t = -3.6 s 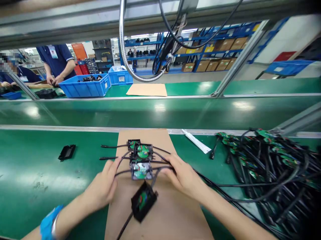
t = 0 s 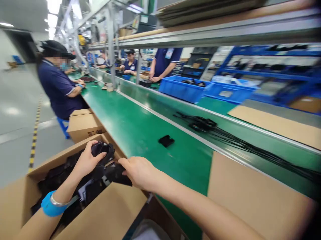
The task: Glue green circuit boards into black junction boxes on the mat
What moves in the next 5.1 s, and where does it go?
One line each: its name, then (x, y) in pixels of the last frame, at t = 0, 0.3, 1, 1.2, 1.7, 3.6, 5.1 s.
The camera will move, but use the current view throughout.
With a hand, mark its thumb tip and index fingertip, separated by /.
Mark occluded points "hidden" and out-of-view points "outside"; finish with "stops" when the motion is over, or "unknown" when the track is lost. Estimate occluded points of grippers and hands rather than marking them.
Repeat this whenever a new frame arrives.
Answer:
black junction box: (102, 151) (234, 182) (271, 203) (274, 211) (282, 225) stops
black junction box: (106, 157) (249, 206) outside outside outside hidden outside
black junction box: (120, 172) outside outside outside outside hidden outside
black junction box: (123, 179) outside outside outside outside hidden outside
left hand: (105, 151)/(99, 142) (225, 191)/(227, 174) (271, 203)/(264, 193) (268, 206)/(270, 200) (213, 166)/(215, 160) outside unknown
right hand: (125, 172)/(125, 169) outside/(245, 239) outside outside outside unknown

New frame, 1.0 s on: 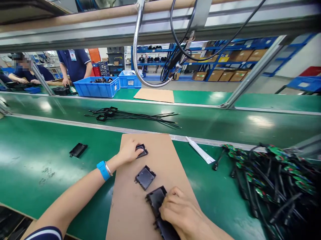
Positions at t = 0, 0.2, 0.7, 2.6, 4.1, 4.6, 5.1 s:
black junction box: (141, 151) (140, 156) (144, 161) stops
black junction box: (145, 177) (145, 177) (142, 171) hidden (143, 173) stops
black junction box: (157, 200) (149, 193) (142, 185) hidden (143, 189) stops
black junction box: (168, 229) (158, 216) (141, 207) hidden (143, 212) stops
green circuit board with cables: hidden hidden hidden hidden hidden (130, 106) (166, 110)
green circuit board with cables: hidden hidden hidden hidden hidden (108, 120) (147, 117)
green circuit board with cables: hidden hidden hidden hidden hidden (86, 129) (134, 125)
green circuit board with cables: hidden hidden hidden hidden hidden (65, 141) (123, 129)
green circuit board with cables: hidden hidden hidden hidden hidden (31, 164) (116, 134)
left hand: (142, 150)/(141, 146) (139, 154)/(141, 149) (111, 149)/(113, 143) (161, 155)/(161, 153) unknown
right hand: (169, 210)/(168, 223) (159, 202)/(153, 201) (142, 194)/(144, 182) outside outside/(149, 189) (269, 188)/(260, 145) (260, 65)/(292, 70)

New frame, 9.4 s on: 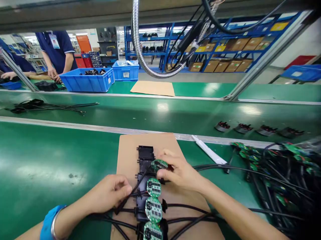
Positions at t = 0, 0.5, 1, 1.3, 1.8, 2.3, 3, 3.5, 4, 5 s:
green circuit board with cables: (159, 165) (150, 148) (144, 151) (144, 146) stops
green circuit board with cables: (153, 187) (153, 187) (153, 187) (154, 188) (149, 164) (150, 163) (147, 162) stops
green circuit board with cables: (153, 209) (153, 209) (153, 209) (153, 209) (153, 209) (153, 209) (154, 220) (148, 183) (146, 180) (146, 180)
green circuit board with cables: (152, 233) (152, 233) (152, 233) (152, 233) (152, 233) (152, 233) (152, 233) (152, 233) (152, 233) (146, 205)
left hand: (134, 187)/(129, 194) (120, 150)/(121, 153) (115, 152)/(114, 157) (132, 191)/(132, 186) (129, 167)/(130, 170) (133, 166)/(132, 167) (132, 220)/(132, 213) (130, 180)/(131, 182) (127, 187)/(129, 186) (122, 199)/(124, 202)
right hand: (156, 173)/(160, 171) (161, 151)/(160, 153) (158, 152)/(153, 153) (159, 188)/(157, 181) (161, 176)/(156, 165) (166, 163)/(159, 162) (160, 228)/(160, 225) (161, 183)/(161, 181) (164, 197)/(161, 195) (163, 208)/(163, 202)

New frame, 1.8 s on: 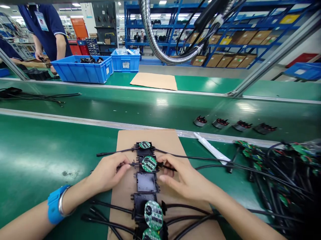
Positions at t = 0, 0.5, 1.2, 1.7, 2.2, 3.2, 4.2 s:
green circuit board with cables: (153, 215) (153, 215) (154, 226) (148, 185) (146, 181) stops
green circuit board with cables: (151, 235) (151, 235) (151, 235) (151, 235) (151, 235) (146, 209) (147, 208)
left hand: (127, 167)/(128, 170) (131, 165)/(131, 166) (130, 224)/(131, 216) (128, 181)/(129, 183) (125, 189)/(127, 188) (120, 201)/(122, 205) (112, 238)/outside
right hand: (162, 177)/(157, 165) (167, 162)/(160, 161) (160, 234)/(161, 232) (162, 185)/(162, 182) (165, 201)/(162, 198) (163, 211)/(163, 204) (177, 233)/outside

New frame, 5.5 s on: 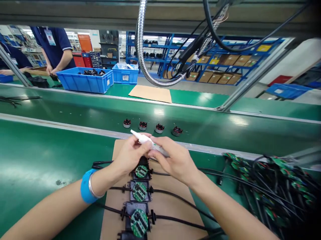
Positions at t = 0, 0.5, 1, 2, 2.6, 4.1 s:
white glue tube: (149, 143) (146, 131) (152, 136) (155, 141) (157, 140) (163, 161)
left hand: (154, 143)/(151, 138) (136, 127)/(140, 133) (141, 177)/(145, 164) (137, 176)/(142, 163) (135, 175)/(142, 163) (136, 204)/(145, 186)
right hand: (155, 152)/(151, 142) (148, 114)/(143, 122) (148, 118)/(147, 129) (148, 122)/(147, 135) (153, 120)/(150, 132) (146, 137)/(150, 151)

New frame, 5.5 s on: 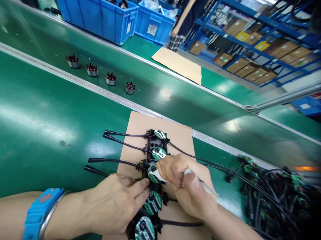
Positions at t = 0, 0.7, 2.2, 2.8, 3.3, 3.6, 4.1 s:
white glue tube: (181, 178) (199, 184) outside (206, 236) outside outside outside
left hand: (134, 209)/(150, 190) (133, 209)/(148, 190) (136, 234)/(143, 225) unknown
right hand: (195, 176)/(183, 187) (219, 177)/(203, 191) outside outside unknown

